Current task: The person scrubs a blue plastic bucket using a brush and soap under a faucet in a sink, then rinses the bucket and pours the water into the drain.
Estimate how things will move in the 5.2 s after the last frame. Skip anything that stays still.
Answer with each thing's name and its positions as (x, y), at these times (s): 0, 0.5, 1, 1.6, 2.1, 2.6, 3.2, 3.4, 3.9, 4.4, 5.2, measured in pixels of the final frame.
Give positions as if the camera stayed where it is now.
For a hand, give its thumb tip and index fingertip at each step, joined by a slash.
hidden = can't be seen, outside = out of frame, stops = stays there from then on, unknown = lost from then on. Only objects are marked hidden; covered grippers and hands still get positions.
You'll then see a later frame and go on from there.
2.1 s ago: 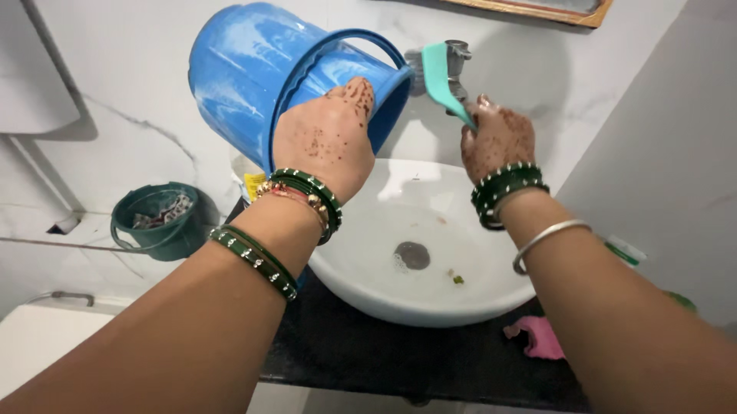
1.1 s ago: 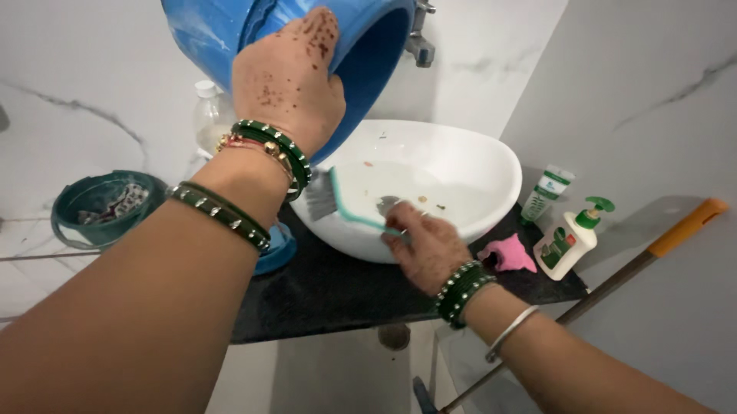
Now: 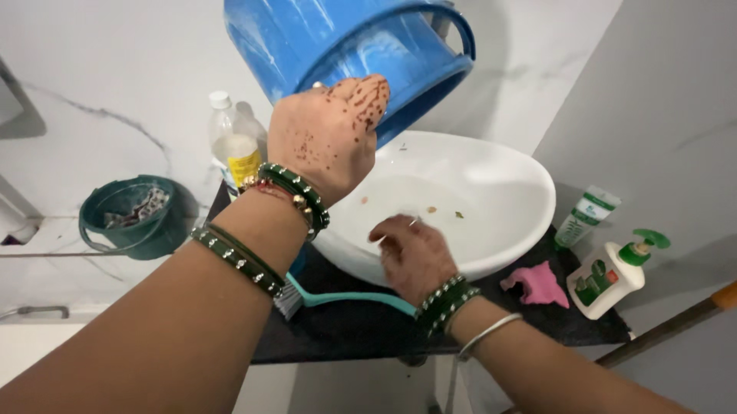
blue plastic bucket: (351, 55) (299, 81) (308, 75) (329, 90) (330, 89) (335, 94) (342, 95) (340, 96) (349, 100) (355, 106) (349, 121)
left hand: (363, 125)/(374, 101) (258, 22)/(240, 16) (220, 61)/(203, 58) (228, 86)/(211, 72) (226, 100)/(209, 78) (231, 103)/(216, 75) (236, 116)/(225, 81) (237, 96)/(230, 85) (248, 109)/(238, 91) (250, 130)/(239, 98) (243, 138)/(242, 112)
right hand: (389, 247)/(376, 240) (426, 221)/(436, 199) (406, 254)/(398, 246) (403, 250)/(402, 248) (419, 247)/(414, 238) (381, 276)/(384, 269) (382, 257)/(383, 251) (398, 251)/(396, 247) (419, 237)/(414, 236) (414, 251)/(415, 244) (412, 250)/(412, 242)

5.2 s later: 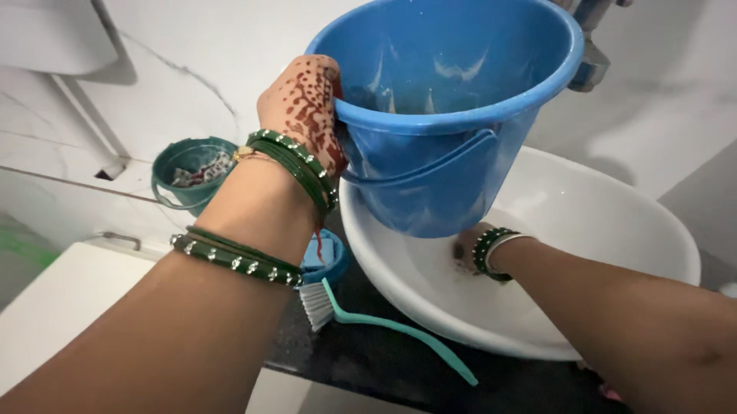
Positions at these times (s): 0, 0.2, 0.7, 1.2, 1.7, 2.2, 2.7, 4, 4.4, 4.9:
blue plastic bucket: (438, 117) (424, 114) (415, 114) (403, 114) (388, 119) (380, 117) (392, 113) (370, 228) (369, 211) (364, 227)
left hand: (328, 120)/(332, 94) (315, 117)/(318, 83) (302, 131)/(303, 95) (298, 115)/(295, 91) (292, 122)/(288, 94) (289, 147)/(291, 105) (288, 139)/(290, 96) (271, 190)/(261, 196) (275, 168)/(258, 173) (328, 139)/(280, 111)
right hand: (474, 263)/(474, 253) (464, 259)/(464, 256) (466, 202)/(454, 206) (454, 256)/(459, 254) (443, 233)/(440, 232) (432, 250)/(429, 253) (468, 242)/(461, 241) (510, 237)/(505, 229) (522, 222)/(514, 221) (585, 200)/(576, 190)

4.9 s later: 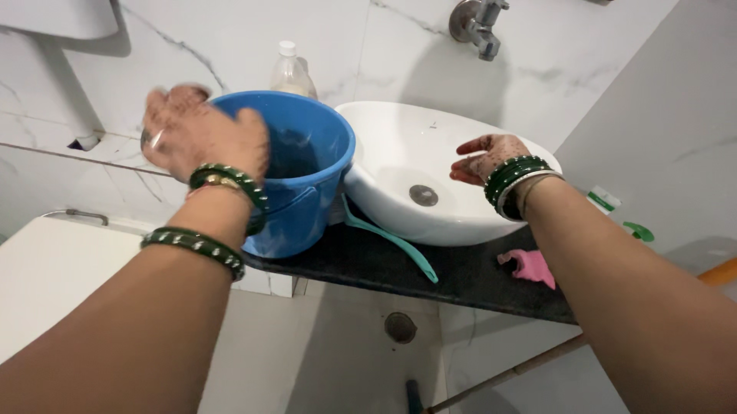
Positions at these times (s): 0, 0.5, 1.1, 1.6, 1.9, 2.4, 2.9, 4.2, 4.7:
small clump of brown debris: hidden hidden (442, 164) (430, 145) (423, 134) (409, 170) (401, 172) (397, 182) (394, 183)
left hand: (241, 118)/(195, 95) (417, 155)/(414, 164) (429, 178)/(425, 181) (424, 134)/(429, 136) (411, 139)/(415, 137) (406, 167)/(406, 168) (398, 170)/(396, 170) (399, 181)/(396, 185) (397, 182)/(394, 187)
right hand: (462, 161)/(457, 154) (464, 163)/(464, 169) (450, 161)/(439, 153) (450, 122)/(442, 112) (445, 197)/(441, 195) (422, 228)/(430, 228) (433, 226)/(431, 222) (437, 229)/(436, 223) (422, 234)/(428, 229)

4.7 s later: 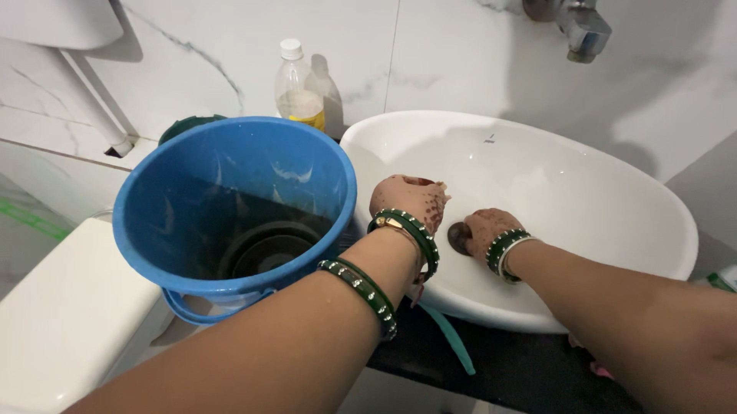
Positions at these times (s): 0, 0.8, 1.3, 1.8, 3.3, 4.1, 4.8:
small clump of brown debris: (440, 187) (468, 213) (498, 277) (498, 277) (506, 254) (511, 246) (511, 246)
left hand: (444, 186)/(440, 192) (436, 228)/(443, 220) (476, 237)/(441, 233) (457, 224)/(439, 222) outside outside outside
right hand: (467, 240)/(474, 234) (477, 220)/(478, 211) (486, 254)/(486, 245) (468, 246)/(473, 243) (498, 248)/(507, 244) (480, 166)/(476, 171) (509, 98)/(493, 97)

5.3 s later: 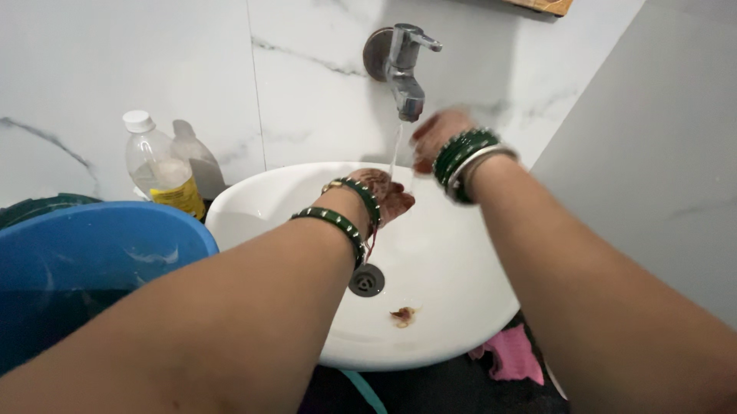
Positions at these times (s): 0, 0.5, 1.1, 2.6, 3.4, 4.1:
blue plastic bucket: (86, 270) (86, 270) (86, 270) (97, 334) (269, 145) (203, 345)
metal faucet handle: (418, 38) (410, 37) (385, 69) stops
left hand: (392, 171)/(402, 175) (396, 165)/(402, 179) (375, 240)/(386, 239) (94, 288)/(36, 270) (228, 231)/(221, 228) (163, 306)/(151, 304)
right hand: (410, 148)/(405, 142) (410, 48)/(427, 69) (381, 278)/(387, 251) (175, 307)/(176, 269) (328, 101)/(316, 111) (243, 333)/(255, 287)

